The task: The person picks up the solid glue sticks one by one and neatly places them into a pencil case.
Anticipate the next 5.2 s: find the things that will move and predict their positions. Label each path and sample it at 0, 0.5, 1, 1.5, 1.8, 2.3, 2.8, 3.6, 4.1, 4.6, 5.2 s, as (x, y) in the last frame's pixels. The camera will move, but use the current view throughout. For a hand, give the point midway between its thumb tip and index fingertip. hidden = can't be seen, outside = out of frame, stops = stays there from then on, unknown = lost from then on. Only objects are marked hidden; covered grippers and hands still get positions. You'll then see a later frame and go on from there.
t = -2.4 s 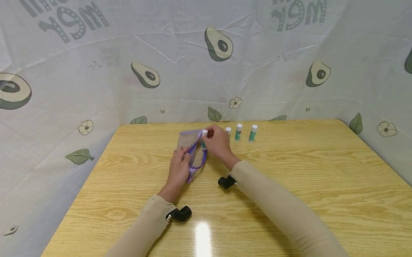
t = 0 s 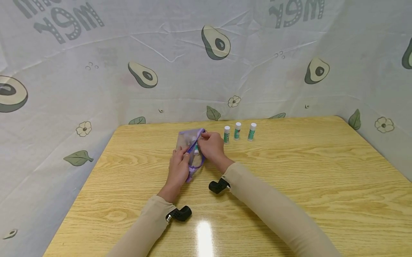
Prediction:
right hand: (204, 138) (206, 130) (210, 122) (212, 117) (218, 113) (232, 108) (252, 102) (264, 102) (258, 112) (254, 120) (254, 124)

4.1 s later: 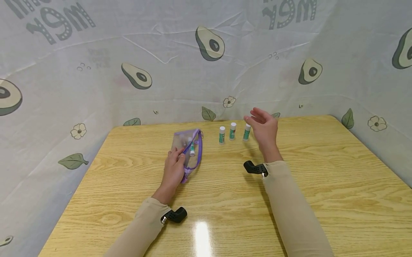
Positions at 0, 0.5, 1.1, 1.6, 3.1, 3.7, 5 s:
green glue stick with white cap: (247, 132) (247, 132) (247, 131) (247, 131) (249, 120) (252, 112) (245, 107)
right hand: (253, 112) (249, 121) (249, 124) (250, 126) (252, 115) (255, 106) (248, 102)

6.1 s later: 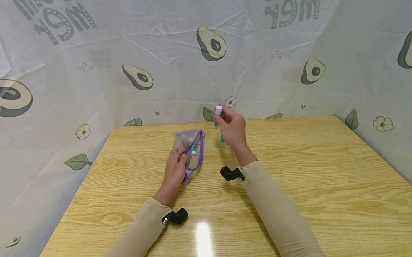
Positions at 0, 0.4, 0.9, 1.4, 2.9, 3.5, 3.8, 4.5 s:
green glue stick with white cap: (218, 116) (209, 121) (206, 122) (206, 125) (197, 143) (195, 147) stops
right hand: (220, 110) (211, 116) (209, 117) (208, 120) (201, 139) (199, 144) (201, 144) (203, 138)

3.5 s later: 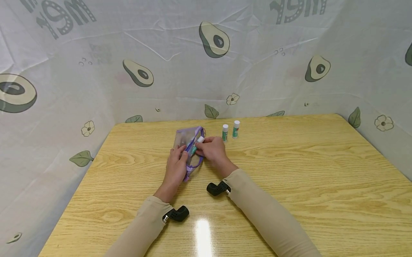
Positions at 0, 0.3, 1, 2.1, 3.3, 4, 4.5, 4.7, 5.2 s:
right hand: (201, 143) (202, 142) (205, 136) (207, 115) (242, 98) (257, 94) (252, 100) (250, 104) (243, 115)

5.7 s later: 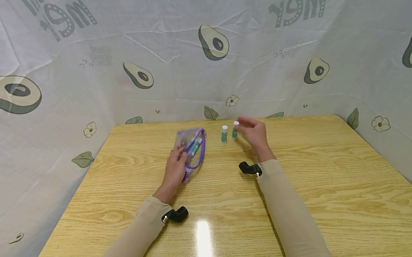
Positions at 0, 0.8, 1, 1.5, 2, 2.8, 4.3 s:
green glue stick with white cap: (235, 130) (235, 130) (236, 130) (237, 128) (238, 124) (241, 115) (238, 112)
right hand: (240, 122) (238, 126) (239, 126) (240, 125) (241, 120) (244, 111) (242, 107)

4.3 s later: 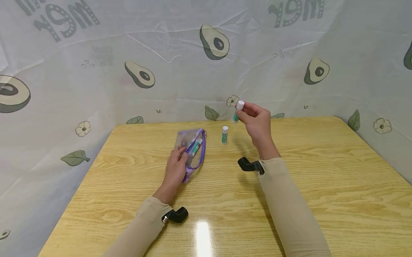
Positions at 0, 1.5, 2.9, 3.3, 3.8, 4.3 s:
green glue stick with white cap: (238, 111) (215, 120) (206, 123) (206, 127) (205, 133) (203, 137)
right hand: (242, 107) (217, 116) (208, 118) (208, 122) (208, 129) (207, 133)

